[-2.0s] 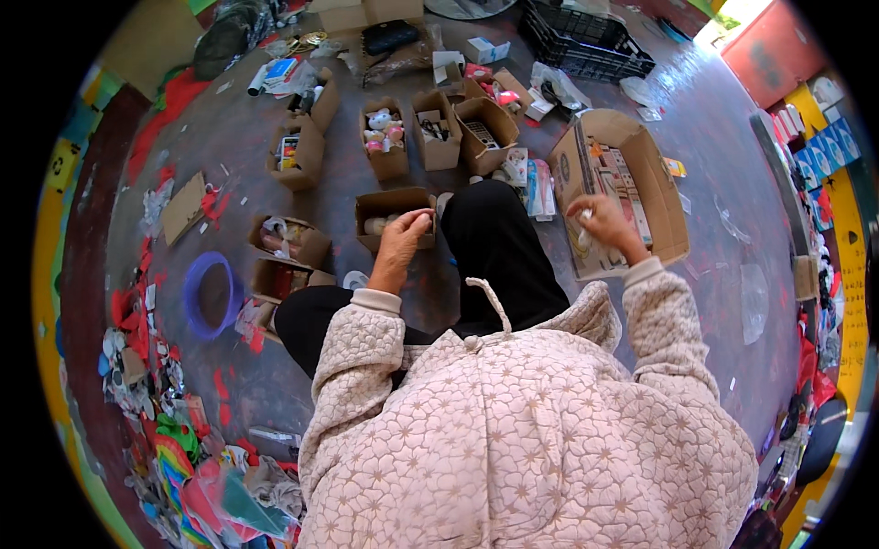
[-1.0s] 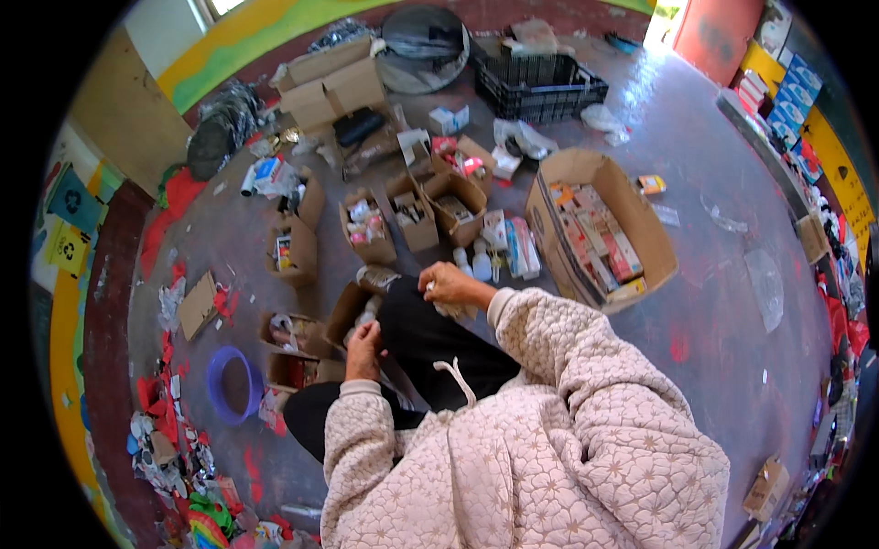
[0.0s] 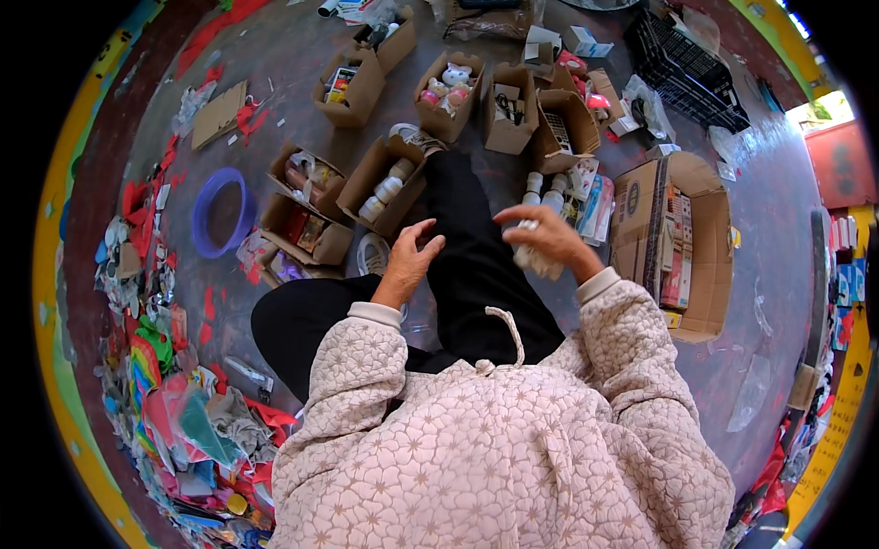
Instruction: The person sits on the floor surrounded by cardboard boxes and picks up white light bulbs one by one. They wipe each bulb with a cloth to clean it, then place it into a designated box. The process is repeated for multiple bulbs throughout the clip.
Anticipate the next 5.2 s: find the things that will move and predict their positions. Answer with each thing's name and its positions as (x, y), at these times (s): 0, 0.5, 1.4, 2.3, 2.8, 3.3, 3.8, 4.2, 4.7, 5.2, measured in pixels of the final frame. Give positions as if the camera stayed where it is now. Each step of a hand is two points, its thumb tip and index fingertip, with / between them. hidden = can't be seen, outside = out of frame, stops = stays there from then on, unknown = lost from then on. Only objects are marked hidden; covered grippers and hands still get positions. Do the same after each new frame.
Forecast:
crumpled off-white cloth: (536, 257) (494, 244) (499, 234) (516, 232) (576, 206) (623, 197) (465, 186) (441, 223) (435, 210) (434, 212)
small cardboard box of light bulbs: (382, 185) (382, 185) (382, 185) (382, 185) (382, 185) (382, 185) (419, 180) (404, 186) (412, 161) (412, 161)
left hand: (439, 235)/(432, 221) (428, 233)/(427, 231) (425, 227)/(421, 227) (441, 227)/(436, 223) (423, 222)/(416, 195) (358, 149)/(356, 137) (386, 120)/(391, 113) (487, 185)/(499, 188) (481, 185)/(491, 189) (516, 206)/(533, 182)
right hand: (508, 238)/(500, 222) (489, 225)/(483, 217) (485, 216)/(478, 210) (497, 217)/(494, 213) (566, 190)/(562, 183) (599, 172)/(604, 171) (443, 169)/(464, 168) (434, 204)/(450, 210) (422, 208)/(435, 214) (419, 207)/(430, 213)

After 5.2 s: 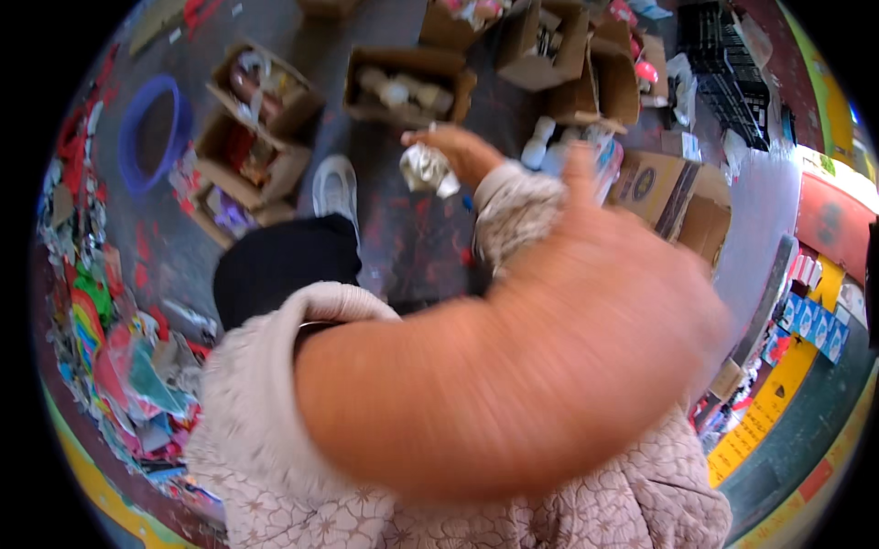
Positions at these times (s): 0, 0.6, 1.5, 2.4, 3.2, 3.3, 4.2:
crumpled off-white cloth: (429, 169) (491, 195) hidden (462, 180) hidden hidden (466, 53)
left hand: (605, 299)/(631, 263) (573, 415)/(596, 386) (541, 428)/(554, 405) (544, 453)/(546, 425) (600, 225)/(580, 238) (571, 162)/(555, 204) (462, 47)/(466, 40)
right hand: (411, 163)/(422, 167) (429, 146)/(452, 147) (431, 150)/(428, 137) (445, 141)/(447, 131) (513, 205)/(522, 194) (500, 197)/(487, 187) outside/(509, 12)

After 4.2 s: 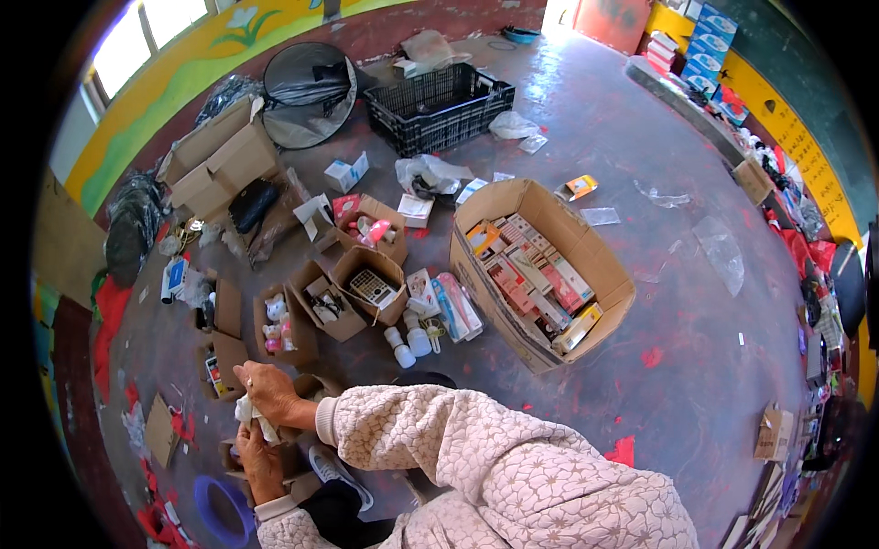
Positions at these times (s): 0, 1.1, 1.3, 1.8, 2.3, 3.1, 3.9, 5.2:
crumpled off-white cloth: (255, 414) (256, 390) (256, 401) (261, 411) (244, 417) (251, 396) (355, 377) (343, 387)
small cardboard box of light bulbs: (313, 391) (313, 391) (313, 391) (313, 391) (313, 391) (313, 391) (299, 408) (301, 411)
left hand: (252, 415)/(255, 405) (240, 418)/(240, 408) (253, 410)/(259, 402) (251, 415)/(260, 412) (242, 422)/(249, 404) (243, 420)/(236, 405) (234, 443)/(235, 431) (253, 454)/(254, 447)
right hand: (237, 367)/(249, 380) (250, 345)/(242, 363) (243, 356)/(241, 381) (241, 381)/(242, 386) (233, 404)/(242, 394) (238, 381)/(241, 380) (320, 388)/(344, 377) (318, 399)/(328, 388)

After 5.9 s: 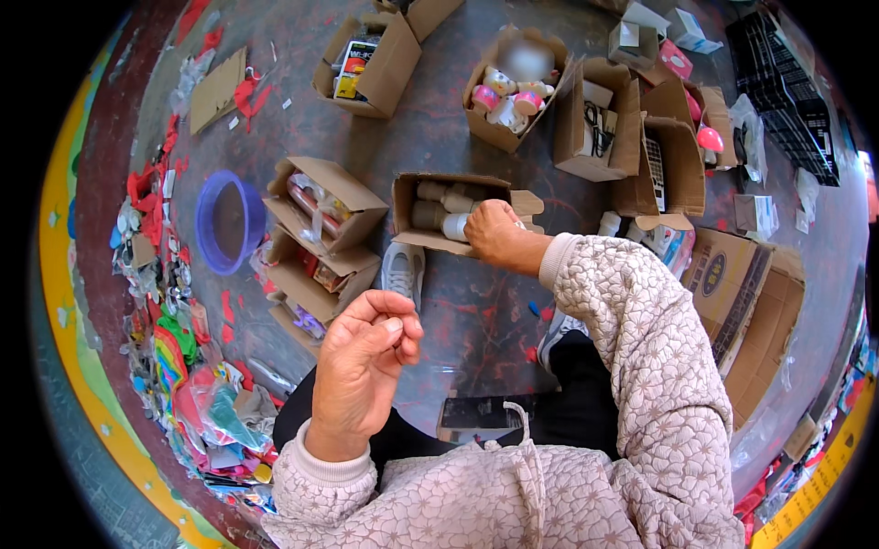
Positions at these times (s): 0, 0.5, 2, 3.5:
crumpled off-white cloth: (527, 226) (509, 250) (601, 255) hidden
small cardboard box of light bulbs: (452, 213) (452, 213) (530, 232) (514, 230)
white light bulb with socket: (463, 226) (440, 219) (563, 237) (510, 265)
left hand: (391, 319)/(401, 303) (379, 297)/(380, 271) (525, 260)/(515, 225) (488, 298)/(487, 253)
right hand: (491, 241)/(493, 233) (465, 251)/(468, 237) (582, 233)/(597, 234) (537, 210)/(537, 204)

